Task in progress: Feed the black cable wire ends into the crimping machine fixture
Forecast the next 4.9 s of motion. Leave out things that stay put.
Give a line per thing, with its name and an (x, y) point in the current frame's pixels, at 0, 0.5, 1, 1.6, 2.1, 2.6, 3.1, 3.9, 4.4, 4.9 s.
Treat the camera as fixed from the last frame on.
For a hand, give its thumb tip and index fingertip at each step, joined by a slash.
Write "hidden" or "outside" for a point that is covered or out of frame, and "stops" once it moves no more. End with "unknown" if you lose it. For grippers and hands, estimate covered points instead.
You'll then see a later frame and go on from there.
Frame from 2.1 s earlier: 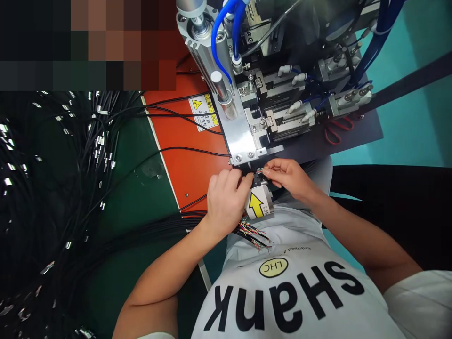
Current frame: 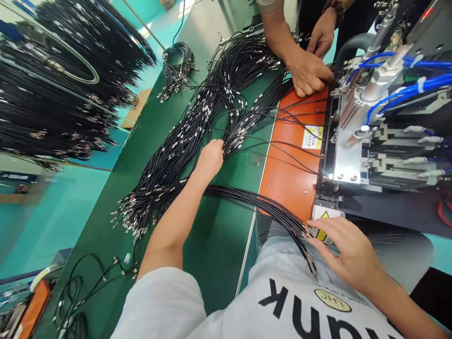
black cable with stripped wire ends: (274, 144) (280, 155) stops
black cable with stripped wire ends: hidden (234, 191) (264, 191) (282, 193) (282, 194) (284, 194) (285, 194) stops
left hand: (222, 153)/(224, 149) (227, 187)/(230, 190) (301, 209)/(299, 212) (337, 207)/(336, 210) (329, 215)/(338, 212) (335, 211)/(338, 211) (333, 209)/(339, 207) (351, 212)/(350, 204) (346, 207)/(344, 207) (341, 208)/(338, 205)
right hand: (312, 240)/(308, 226) (314, 240)/(308, 225) (324, 238)/(317, 223) (341, 229)/(335, 219) (352, 203)/(353, 211) (343, 211)/(346, 213) (343, 211)/(342, 213) (349, 210)/(347, 212) (347, 209)/(346, 213) (341, 209)/(340, 213)

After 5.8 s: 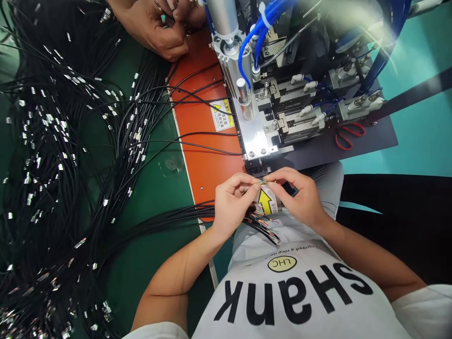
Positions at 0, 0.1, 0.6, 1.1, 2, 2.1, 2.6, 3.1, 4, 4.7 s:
black cable with stripped wire ends: (201, 204) (201, 204) (202, 203) (205, 202) (203, 188) stops
left hand: (262, 186)/(261, 186) (262, 185)/(260, 186) (265, 186)/(262, 188) (253, 194)/(263, 187) (250, 179)/(263, 170) stops
right hand: (270, 185)/(266, 184) (272, 184)/(265, 183) (266, 183)/(266, 187) (278, 175)/(279, 180) (271, 165)/(274, 168) stops

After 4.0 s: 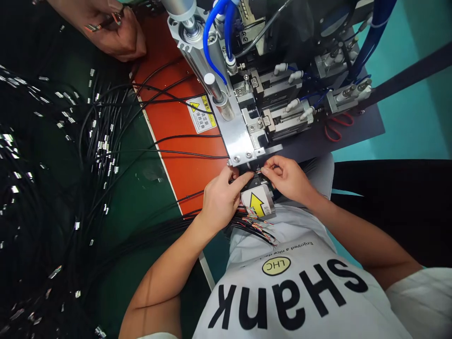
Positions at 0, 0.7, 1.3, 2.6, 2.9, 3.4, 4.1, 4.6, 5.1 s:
black cable with stripped wire ends: (189, 196) (189, 195) (185, 195) (160, 135) (172, 136) stops
black cable with stripped wire ends: hidden hidden hidden hidden (128, 252) (146, 247) (162, 231) (178, 230) (182, 227)
left hand: (238, 184)/(251, 175) (241, 185)/(249, 177) (221, 203)/(228, 183) (106, 191)/(102, 180) (113, 262)/(119, 254) (132, 262)/(136, 258) (218, 215)/(223, 208) (244, 208)/(250, 203) (245, 207)/(248, 203)
right hand: (262, 170)/(265, 173) (261, 166)/(263, 172) (259, 168)/(263, 172) (282, 192)/(283, 194) (270, 203)/(273, 203) (258, 217)/(244, 212) (249, 212)/(242, 207) (259, 205)/(259, 199) (253, 210)/(258, 201)

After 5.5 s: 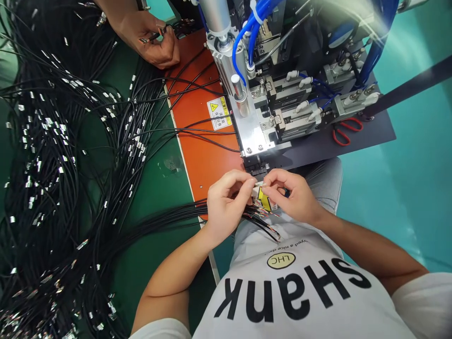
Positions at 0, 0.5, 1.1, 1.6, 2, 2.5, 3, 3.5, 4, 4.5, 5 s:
black cable with stripped wire ends: (198, 202) (198, 201) (198, 200) (200, 199) (201, 200) (204, 198) (208, 189) (211, 187) stops
left hand: (254, 183)/(255, 185) (256, 182)/(256, 183) (258, 186)/(256, 183) (260, 183)/(259, 184) (264, 185)/(260, 185) (262, 185)/(260, 180) (250, 175)/(259, 168) (251, 175)/(262, 167) stops
right hand: (262, 190)/(266, 191) (263, 187)/(265, 191) (262, 186)/(264, 191) (268, 182)/(264, 180) (265, 184)/(262, 183) (268, 177)/(270, 181) (267, 162)/(271, 167) (269, 161)/(273, 166) stops

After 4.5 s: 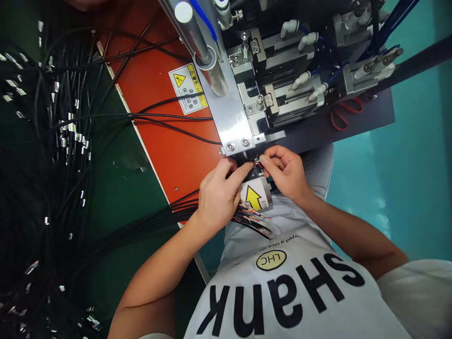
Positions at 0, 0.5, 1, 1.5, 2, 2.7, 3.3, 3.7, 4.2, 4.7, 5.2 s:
black cable with stripped wire ends: (185, 196) (186, 196) (187, 196) (187, 194) (187, 196) (183, 194) (171, 185) (170, 166) (151, 161) (155, 114) (155, 114)
black cable with stripped wire ends: hidden hidden hidden hidden hidden hidden hidden hidden hidden (131, 235) (119, 243)
left hand: (237, 177)/(252, 165) (237, 178)/(251, 166) (240, 177)/(250, 165) (239, 178)/(250, 166) (240, 176)/(248, 168) (232, 185)/(238, 170) (215, 201)/(215, 176) (217, 188)/(210, 162) (78, 217)/(87, 215) (125, 243)/(133, 236) (94, 259)/(103, 258)
right hand: (259, 157)/(265, 163) (261, 159)/(264, 163) (264, 167)/(262, 169) (260, 159)/(259, 161) (260, 158)/(263, 162) (262, 155)/(263, 162) (257, 157)/(261, 165) (282, 160)/(277, 162) (297, 172)/(296, 172) (290, 187)/(288, 189) (260, 208)/(259, 206)

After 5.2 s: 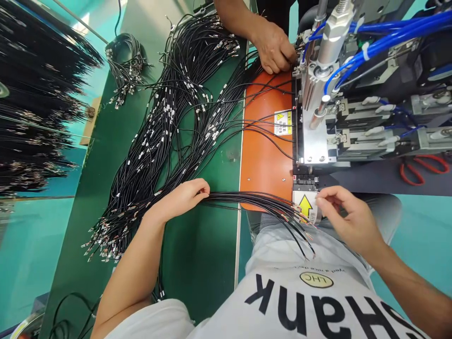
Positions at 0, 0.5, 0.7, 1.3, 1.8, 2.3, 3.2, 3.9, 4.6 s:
black cable with stripped wire ends: (215, 193) (243, 189) (253, 188) (264, 186) stops
left hand: (205, 194)/(205, 198) (293, 195)/(294, 197) (304, 196)/(310, 194) (315, 195)/(322, 193) (313, 191)/(318, 188) (313, 190)/(318, 182) (319, 184)/(316, 188) stops
right hand: (320, 201)/(318, 201) (306, 229)/(293, 219) (317, 206)/(317, 194) (336, 181)/(332, 189) (316, 193)/(321, 194) (318, 190)/(319, 191) (315, 193)/(318, 196) (314, 190)/(315, 194) (322, 188)/(318, 187)

